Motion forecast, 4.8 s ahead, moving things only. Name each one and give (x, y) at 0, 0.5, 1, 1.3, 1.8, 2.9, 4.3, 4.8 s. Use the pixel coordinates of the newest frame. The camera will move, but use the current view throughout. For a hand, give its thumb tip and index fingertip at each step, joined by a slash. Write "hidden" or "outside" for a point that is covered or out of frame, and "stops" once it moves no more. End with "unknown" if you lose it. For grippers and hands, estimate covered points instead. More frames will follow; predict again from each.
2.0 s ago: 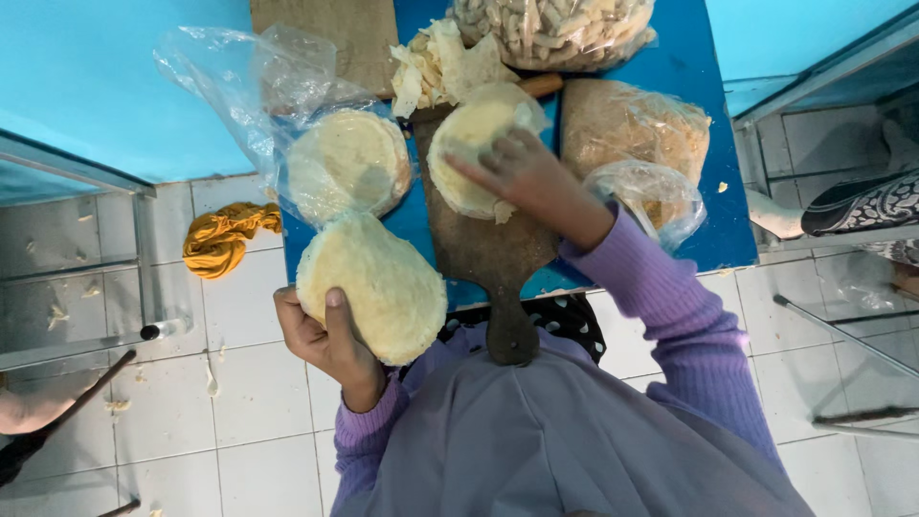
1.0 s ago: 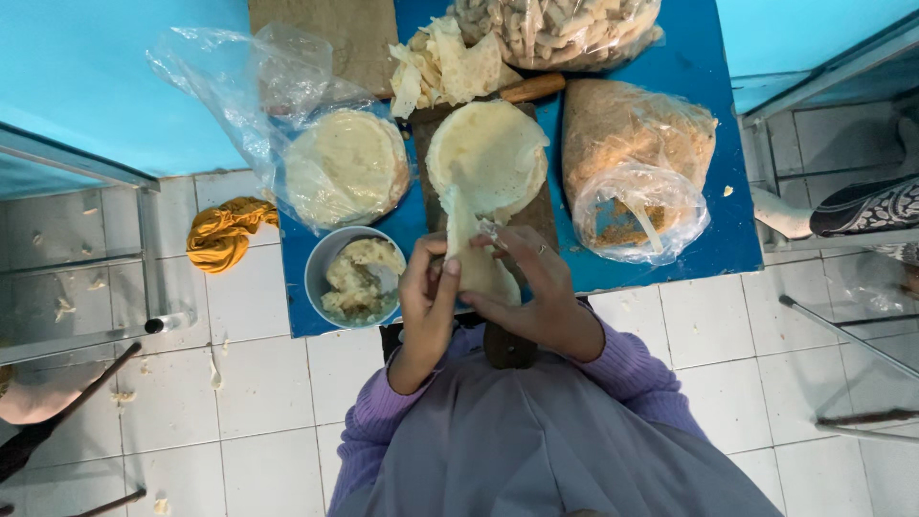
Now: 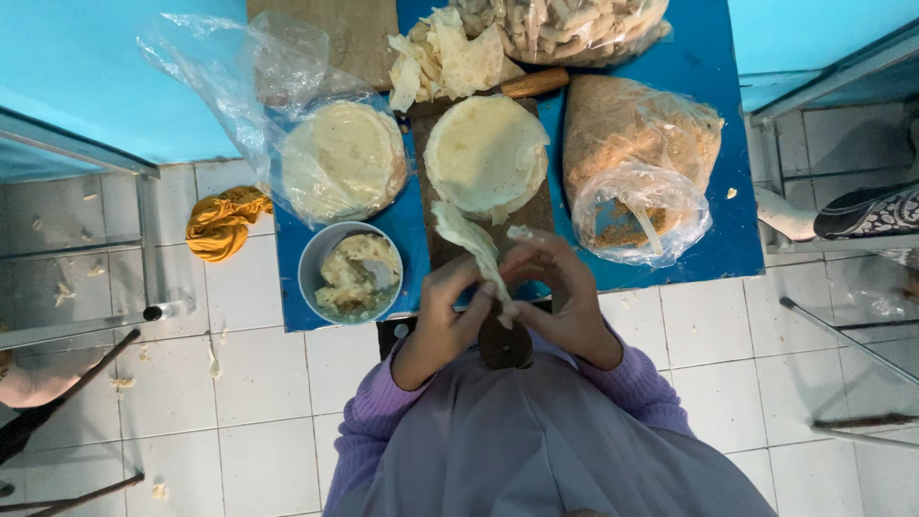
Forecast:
thin stack of round pastry wrappers: (475, 256) (492, 261) (507, 254) (448, 232) (461, 243) (463, 250) stops
round pastry wrapper: hidden hidden hidden hidden hidden hidden (479, 305) (407, 322)
round pastry wrapper: hidden hidden hidden (557, 226) (682, 251) (493, 275) (552, 265) (619, 259)
left hand: (491, 282)/(491, 278) (508, 278)/(490, 290) (504, 275)/(497, 256) (411, 259)/(419, 239) (497, 281)/(497, 262) (486, 270)/(462, 266) (464, 289)/(443, 287) (393, 336)/(383, 346)
right hand: (503, 308)/(525, 233) (514, 279)/(529, 220) (502, 281)/(543, 194) (573, 234)/(617, 178) (680, 226)/(787, 184) (490, 264)/(505, 204) (599, 267)/(621, 214) (662, 311)/(684, 270)

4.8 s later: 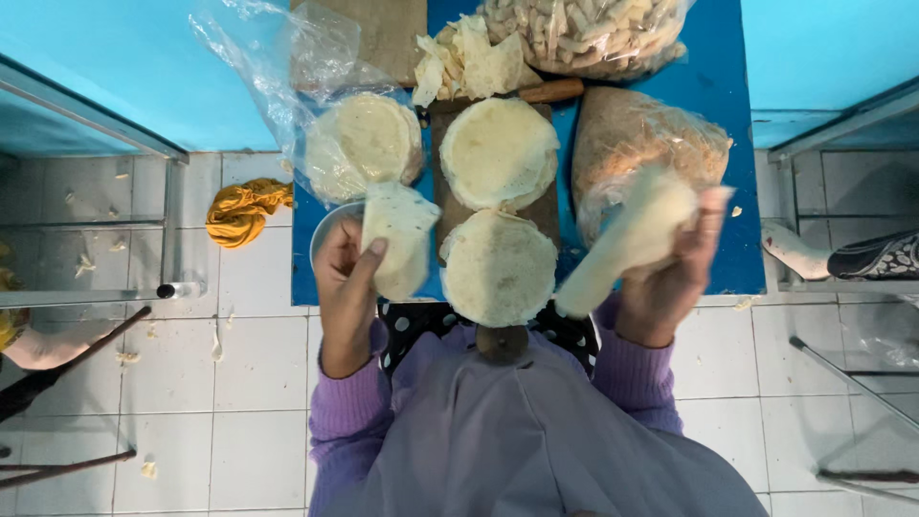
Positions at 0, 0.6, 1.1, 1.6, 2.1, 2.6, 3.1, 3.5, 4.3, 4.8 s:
round pastry wrapper: (398, 237) (530, 210) (533, 141) (518, 109) (501, 105) (503, 124) stops
round pastry wrapper: (632, 237) (501, 273) (501, 273) (501, 273) (501, 273) (496, 263) (512, 237) (525, 258) (516, 285) (483, 259)
left hand: (381, 243)/(369, 251) (504, 230)/(499, 173) (461, 153)/(455, 146) (464, 137)/(467, 127) (458, 100)/(452, 86) (445, 170)/(443, 158) (470, 233)/(446, 181) (485, 247)/(486, 246) (488, 245)/(483, 190) (478, 243)/(468, 234)
right hand: (678, 235)/(704, 190) (535, 232)/(548, 155) (577, 145)/(604, 106) (576, 142)/(565, 102) (539, 93)/(552, 27) (515, 204)/(508, 175) (563, 252)/(582, 207) (573, 214)/(596, 165) (556, 242)/(563, 204) (525, 241)/(554, 200)

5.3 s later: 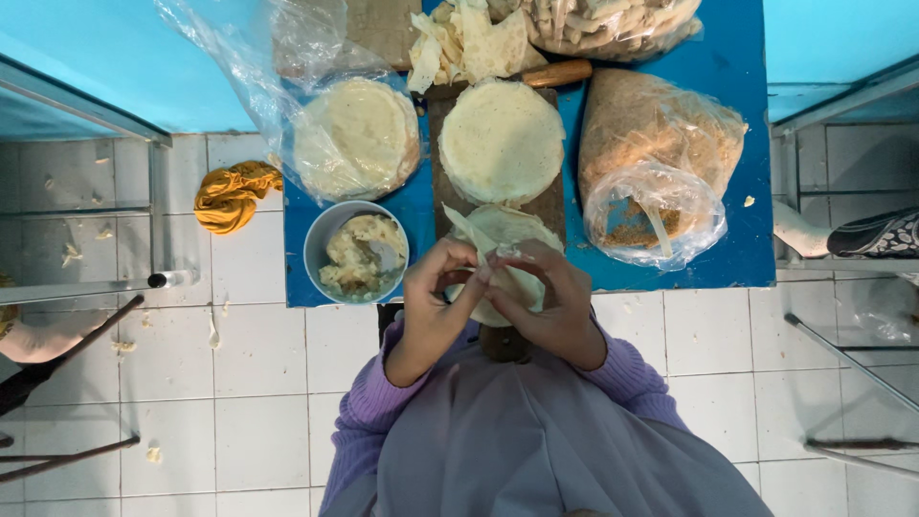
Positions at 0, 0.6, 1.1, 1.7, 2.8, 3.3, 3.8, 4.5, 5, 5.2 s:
round pastry wrapper: (484, 258) (492, 270) (493, 271) (496, 266) (487, 282) (489, 274) (501, 273) (493, 289) (490, 273) (488, 296)
left hand: (485, 270)/(479, 266) (487, 278)/(480, 276) (482, 281)/(477, 281) (486, 268)/(476, 268) (429, 251)/(431, 253) (488, 276)/(476, 235) (485, 274)/(476, 266) (481, 264)/(460, 260) (468, 267)/(478, 248) (450, 260)/(457, 246)
right hand: (492, 287)/(514, 244) (517, 258)/(537, 220) (507, 276)/(528, 213) (512, 273)/(538, 221) (519, 250)/(542, 207) (498, 265)/(516, 210) (493, 285)/(515, 224) (511, 264)/(541, 210) (492, 267)/(516, 211) (507, 259)/(526, 206)

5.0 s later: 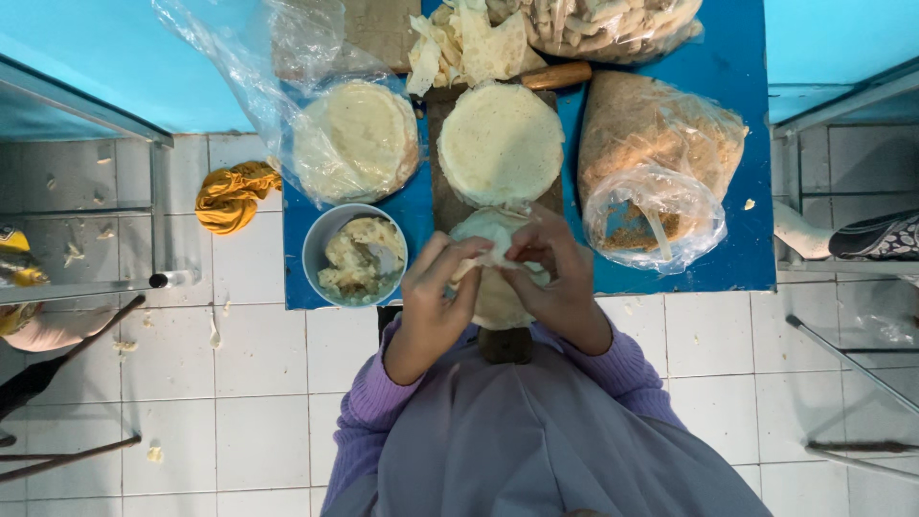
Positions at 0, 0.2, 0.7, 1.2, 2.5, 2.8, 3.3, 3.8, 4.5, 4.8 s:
round pastry wrapper: (494, 273) (493, 295) (500, 299) (498, 304) (615, 207) (518, 133) (516, 133) (522, 122) stops
torn pastry wrapper: hidden hidden hidden hidden (352, 263) (407, 262) (397, 258) (391, 258) (466, 216) (499, 155)
left hand: (472, 267)/(482, 248) (455, 259)/(461, 246) (467, 264)/(462, 248) (482, 265)/(493, 247) (308, 236)/(319, 240) (379, 244)/(381, 241) (373, 240)/(374, 239) (365, 241)/(366, 238) (454, 187)/(452, 163) (456, 148)/(444, 112)
right hand: (496, 267)/(520, 210) (511, 259)/(530, 205) (516, 267)/(536, 209) (504, 267)/(533, 209) (612, 185)/(648, 130) (572, 92)/(608, 31) (568, 105)/(589, 42) (517, 176)/(481, 139) (490, 212)/(485, 117) (529, 144)/(541, 64)

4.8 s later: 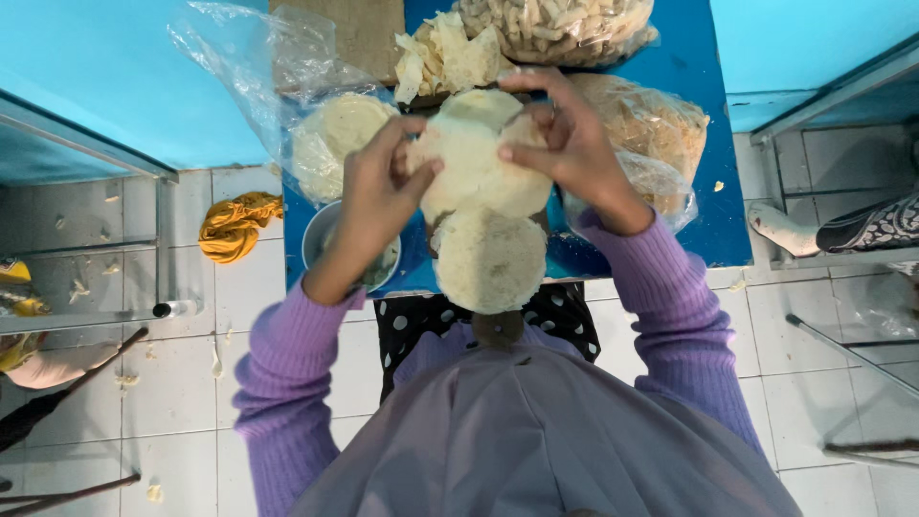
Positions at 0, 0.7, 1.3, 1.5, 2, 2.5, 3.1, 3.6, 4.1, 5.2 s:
torn pastry wrapper: (477, 168) (481, 130) (489, 126) (503, 132) (484, 52) (487, 137) (492, 147) stops
left hand: (437, 164)/(424, 131) (451, 140)/(444, 110) (488, 152)/(483, 133) (474, 128)/(474, 120) (455, 72)/(449, 69) (454, 182)/(458, 170) (408, 196)/(420, 165) (468, 334)/(467, 314) (518, 282)/(503, 271) (512, 287)/(502, 283)
right hand: (503, 156)/(508, 85) (507, 154)/(495, 91) (501, 143)/(488, 89) (504, 156)/(504, 71) (529, 62)/(533, 8) (530, 181)/(504, 152) (519, 203)/(502, 169) (530, 242)/(538, 193) (522, 287)/(540, 226) (524, 291)/(533, 220)

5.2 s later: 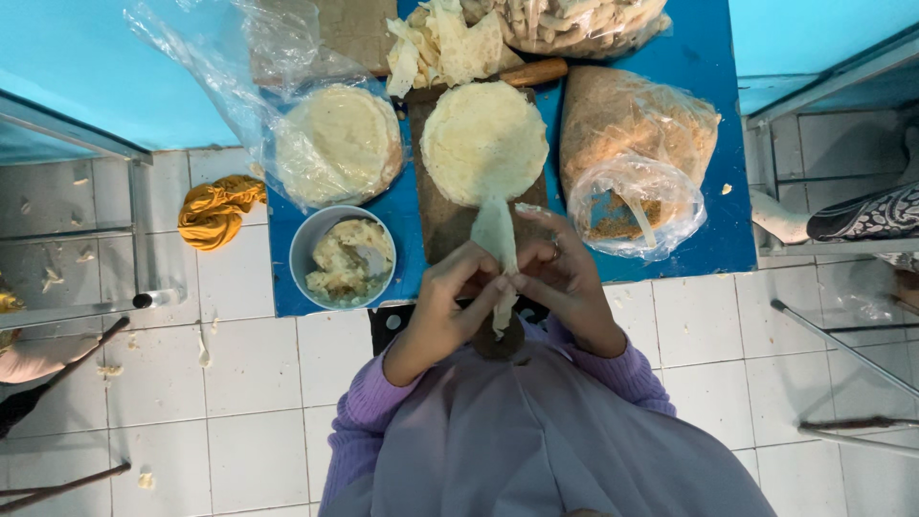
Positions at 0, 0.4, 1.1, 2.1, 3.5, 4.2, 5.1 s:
thin stack of round pastry wrappers: (498, 258) (502, 285) (491, 258) (393, 298) (461, 283) (484, 246) (493, 254)
round pastry wrapper: hidden hidden hidden (537, 251) (485, 140) stops
left hand: (502, 283)/(492, 279) (488, 278)/(481, 278) (501, 293)/(478, 245) (325, 293)/(335, 293) (460, 296)/(457, 257) (446, 254)/(439, 251) (486, 260)/(481, 258)
right hand: (514, 286)/(524, 215) (508, 294)/(523, 210) (500, 276)/(525, 217) (589, 238)/(616, 184) (496, 268)/(489, 181) (536, 242)/(563, 174) (504, 255)/(526, 198)

